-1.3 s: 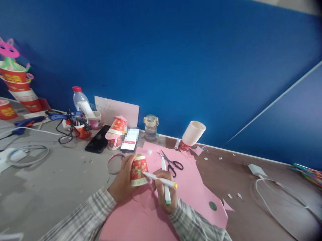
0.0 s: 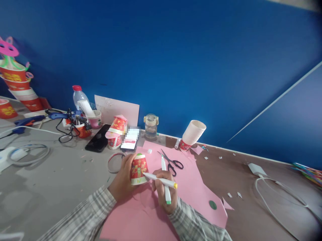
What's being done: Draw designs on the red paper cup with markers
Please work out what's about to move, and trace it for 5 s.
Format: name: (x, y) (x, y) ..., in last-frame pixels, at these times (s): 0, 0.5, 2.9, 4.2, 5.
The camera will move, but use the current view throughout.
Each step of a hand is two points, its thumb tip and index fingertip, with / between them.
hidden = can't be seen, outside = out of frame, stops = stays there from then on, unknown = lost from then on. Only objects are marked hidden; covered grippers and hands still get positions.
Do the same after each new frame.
white marker with yellow end: (160, 179) (163, 176) (161, 180) (157, 180) (155, 166)
white marker with green end: (166, 181) (167, 178) (167, 181) (160, 179) (159, 169)
right hand: (157, 180)/(155, 180) (159, 176)/(158, 178) (157, 178)/(157, 179) (150, 184)/(149, 177) (155, 174)/(151, 166)

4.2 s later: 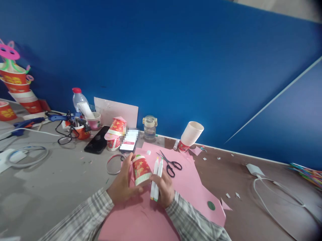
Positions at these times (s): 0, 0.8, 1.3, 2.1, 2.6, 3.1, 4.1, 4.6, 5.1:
white marker with yellow end: (154, 179) (153, 165) (154, 165) (151, 163) stops
white marker with green end: (158, 180) (158, 170) (158, 167) (158, 167) (154, 182) (156, 179) (161, 173) (162, 173) (162, 175)
left hand: (144, 189)/(132, 154) (145, 183)/(134, 154) (144, 183)/(136, 155) (145, 193)/(138, 157) stops
right hand: (149, 184)/(147, 178) (154, 175)/(150, 167) (152, 172)/(151, 166) (156, 169)/(152, 163) (146, 184)/(143, 176) unknown

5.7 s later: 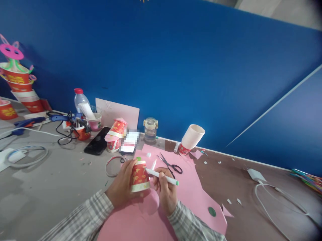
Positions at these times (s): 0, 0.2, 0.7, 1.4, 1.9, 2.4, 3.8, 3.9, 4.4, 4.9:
white marker with green end: (163, 176) (162, 177) (162, 176) (162, 177) (162, 178) (163, 177) (159, 181) stops
right hand: (162, 173)/(155, 174) (161, 173)/(155, 174) (161, 173)/(154, 174) (160, 173)/(154, 174) (160, 174)/(154, 175) (162, 173)/(156, 174) (158, 178)/(151, 179) stops

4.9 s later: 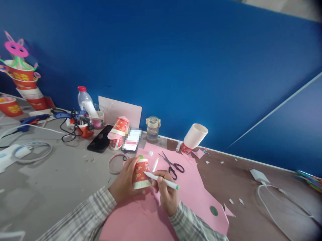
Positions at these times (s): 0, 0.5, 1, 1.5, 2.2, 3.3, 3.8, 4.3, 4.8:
white marker with green end: (162, 180) (162, 180) (160, 180) (166, 178) (166, 177) (164, 179) (168, 178) (165, 167) (166, 178)
right hand: (160, 177)/(153, 176) (158, 176)/(152, 176) (157, 178)/(151, 177) (163, 174)/(158, 175) (164, 173)/(159, 174) (161, 175)/(156, 177) (167, 175)/(160, 169) (160, 168)/(157, 161) (153, 174)/(149, 172)

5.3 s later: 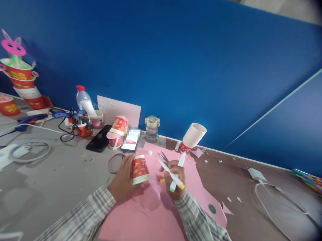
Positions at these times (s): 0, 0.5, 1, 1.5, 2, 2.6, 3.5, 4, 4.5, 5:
white marker with yellow end: (171, 174) (164, 173) (162, 175) stops
white marker with green end: (178, 172) (169, 176) (168, 178) (168, 177) (167, 179) (167, 180) (168, 179) stops
right hand: (166, 170)/(166, 171) (160, 173)/(160, 175) (159, 174)/(159, 178) stops

